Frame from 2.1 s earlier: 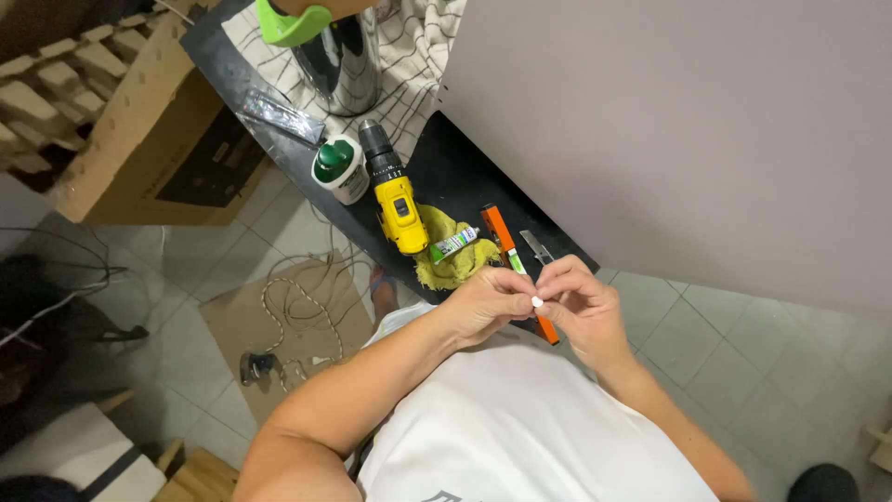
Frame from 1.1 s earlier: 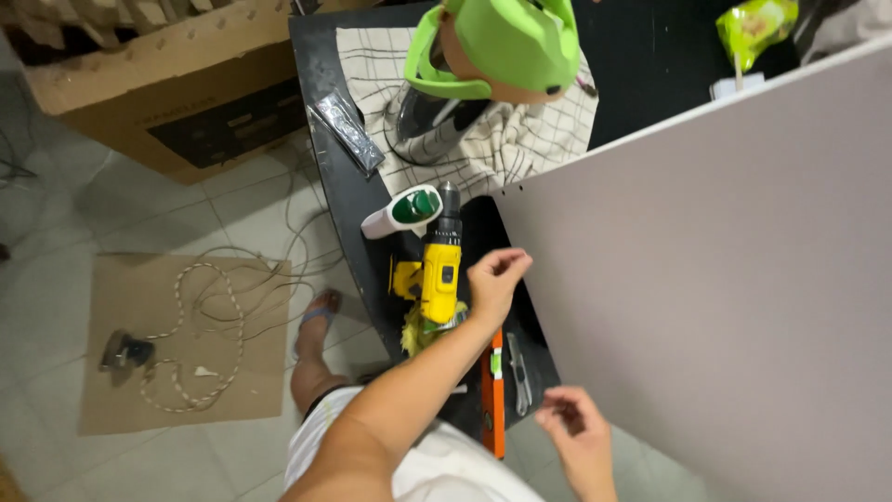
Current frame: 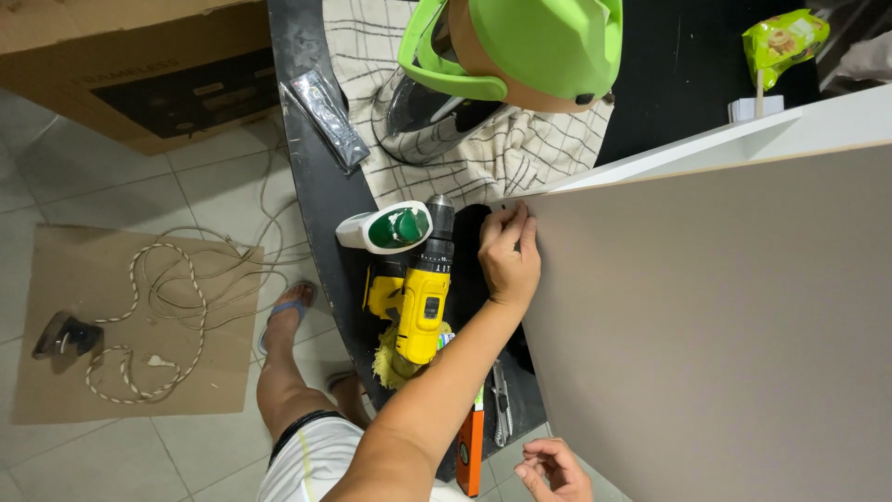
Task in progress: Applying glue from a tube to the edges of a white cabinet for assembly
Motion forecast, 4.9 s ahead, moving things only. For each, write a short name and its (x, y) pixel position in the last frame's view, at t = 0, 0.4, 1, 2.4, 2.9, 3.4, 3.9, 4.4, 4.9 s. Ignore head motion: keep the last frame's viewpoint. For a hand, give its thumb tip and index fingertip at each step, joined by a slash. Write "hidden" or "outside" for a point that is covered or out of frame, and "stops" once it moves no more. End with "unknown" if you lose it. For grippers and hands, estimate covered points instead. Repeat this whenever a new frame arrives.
small white screw cap: hidden hidden hidden hidden hidden (447, 392) (445, 391) (459, 408) (479, 417)
left hand: (529, 219)/(525, 205) (534, 224)/(528, 208) (531, 223)/(528, 207) (518, 224)/(514, 212) (481, 435)/(473, 434) (422, 356)/(435, 339) (419, 362)/(417, 344) (454, 404)/(448, 382) (475, 414)/(460, 395)
right hand: (517, 466)/(525, 448) (516, 464)/(524, 448) (516, 463)/(524, 447) (508, 458)/(513, 442) (501, 435)/(504, 442) (451, 399)/(452, 394) (450, 400)/(451, 398) (460, 413)/(466, 400) (479, 418)/(484, 412)

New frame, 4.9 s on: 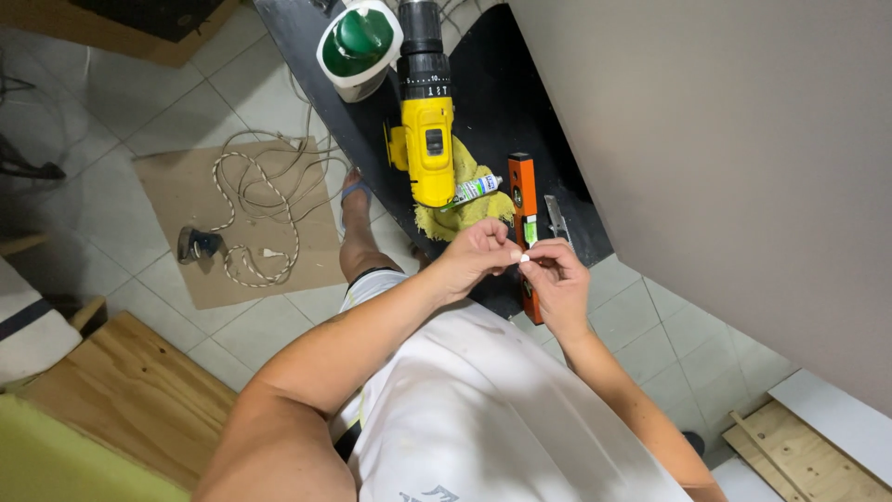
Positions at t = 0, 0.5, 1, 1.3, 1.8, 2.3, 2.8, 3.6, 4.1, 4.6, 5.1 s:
green and white glue tube: (470, 191) (477, 192) (519, 264) (553, 294) (564, 299) (555, 293) (549, 285) (532, 273) (536, 281) (506, 235) (462, 196)
small white screw cap: (524, 258) (535, 274) (558, 279) (572, 272) (579, 286) (588, 288) (587, 295) (589, 297) (591, 298) (600, 293) (588, 294)
left hand: (520, 257)/(502, 240) (466, 207)/(457, 180) (510, 279)/(503, 253) (547, 308)/(542, 278) (570, 317)/(565, 291) (567, 317)/(565, 290) (576, 313)/(570, 287) (566, 297)/(561, 283) (589, 321)/(573, 297) (529, 265)/(524, 247) (500, 240)/(498, 232)
right hand: (523, 259)/(529, 253) (542, 273)/(552, 275) (564, 280)/(580, 282) (571, 280)/(587, 281) (581, 293)/(585, 282) (587, 293)/(592, 282) (582, 299)/(592, 284) (584, 301)/(594, 291) (583, 303)/(593, 293) (596, 298)/(600, 288) (584, 298)/(590, 289)

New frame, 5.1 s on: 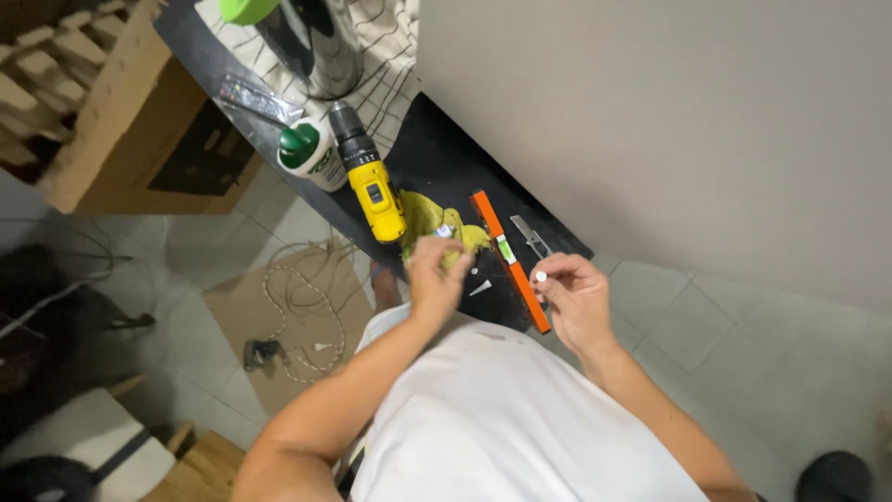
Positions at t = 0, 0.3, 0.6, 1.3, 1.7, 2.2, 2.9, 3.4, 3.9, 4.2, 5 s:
green and white glue tube: (440, 237) (428, 257) stops
small white screw cap: (541, 276) (522, 274) (511, 272) (434, 99) (431, 84) stops
left hand: (468, 259)/(463, 252) (518, 272)/(523, 266) (508, 267)/(514, 266) (433, 104)/(433, 104) (427, 90)/(427, 90) (427, 89)/(429, 86) (431, 87)/(428, 83) (436, 94)/(420, 82) (441, 98)/(431, 82) (434, 99)/(427, 84) (432, 101)/(419, 85)
right hand: (537, 280)/(542, 272) (520, 276)/(524, 266) (507, 278)/(513, 265) (580, 298)/(584, 288) (587, 304)/(590, 293) (586, 306)/(588, 299) (585, 307)/(588, 297) (586, 303)/(588, 295) (583, 299)/(586, 292) (583, 298)/(585, 290) (576, 296)/(579, 289)

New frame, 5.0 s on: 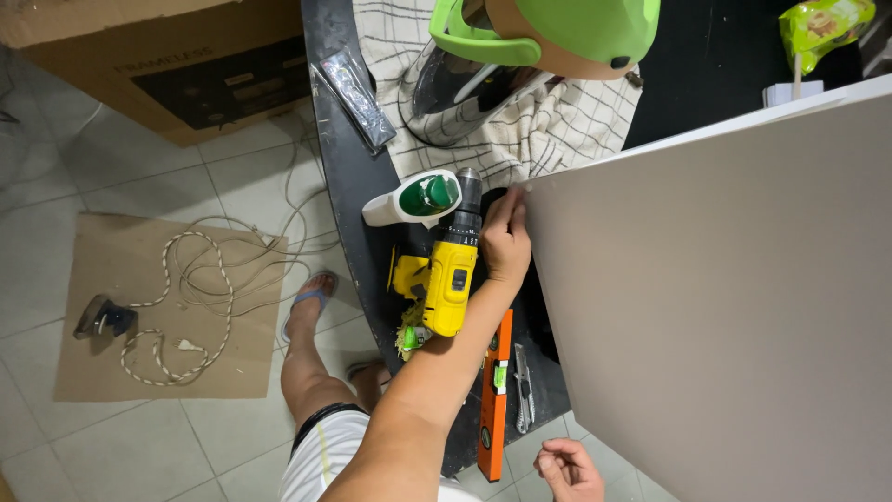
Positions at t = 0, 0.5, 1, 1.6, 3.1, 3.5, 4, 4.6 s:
left hand: (519, 205)/(517, 186) (521, 209)/(512, 189) (524, 214)/(518, 194) (523, 208)/(513, 188) (519, 185)/(507, 186) stops

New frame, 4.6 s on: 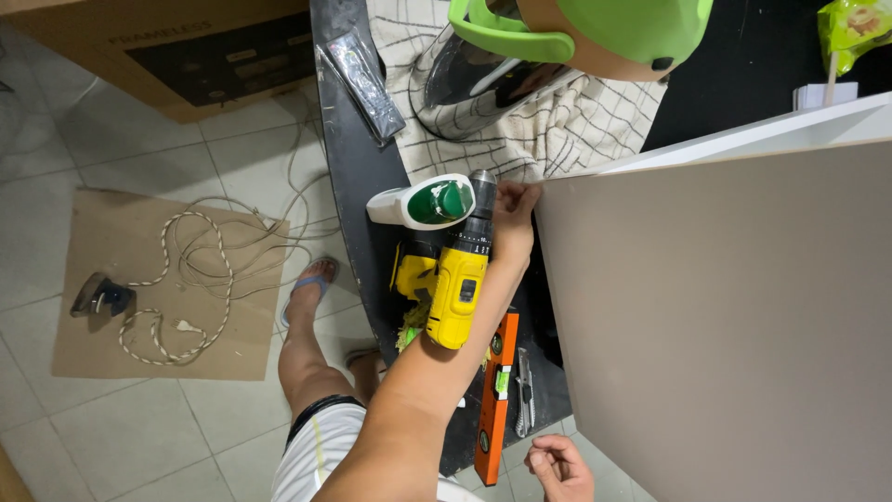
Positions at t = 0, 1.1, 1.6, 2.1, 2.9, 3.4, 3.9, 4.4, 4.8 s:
left hand: (534, 187)/(521, 194) (538, 188)/(524, 187) (541, 192)/(526, 191) (540, 202)/(530, 199) (540, 202)/(536, 198) (539, 201)/(535, 192) (542, 210)/(540, 205) (536, 221)/(528, 217) (527, 364)/(527, 359)
right hand: (532, 451)/(535, 443) (531, 451)/(534, 443) (531, 447)/(533, 439) (531, 446)/(534, 439) (532, 448)/(534, 441) (532, 449)/(534, 440) (533, 450)/(536, 443) (531, 450)/(534, 441) (550, 435)/(550, 468)

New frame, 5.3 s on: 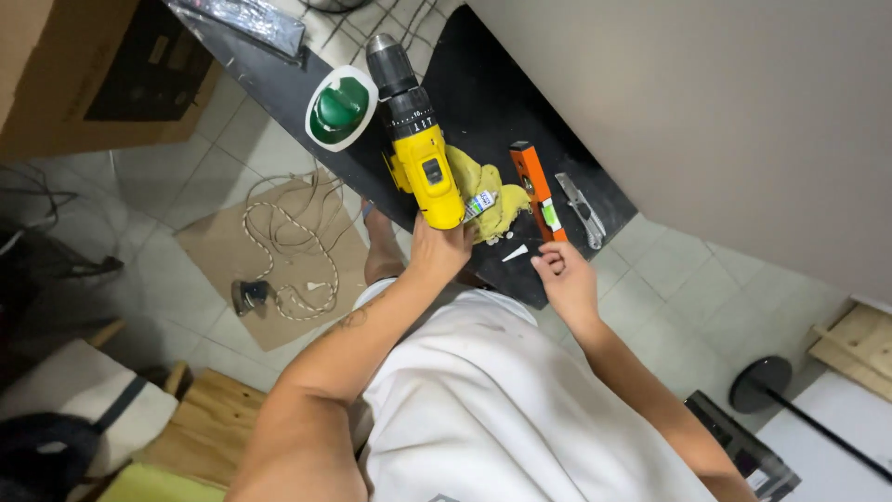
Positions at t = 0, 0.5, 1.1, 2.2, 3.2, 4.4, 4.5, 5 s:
green and white glue tube: (477, 206) (464, 213) (471, 206) (682, 340) outside outside outside outside
small white screw cap: (509, 236) (506, 235) (523, 250) (729, 399) hidden hidden hidden hidden
left hand: (472, 221)/(461, 208) (453, 238)/(440, 218) (463, 222)/(463, 194) (712, 359)/(707, 337) outside outside outside outside
right hand: (536, 260)/(542, 252) (504, 236)/(512, 226) (518, 258)/(520, 254) (725, 393)/(718, 389) outside outside outside outside

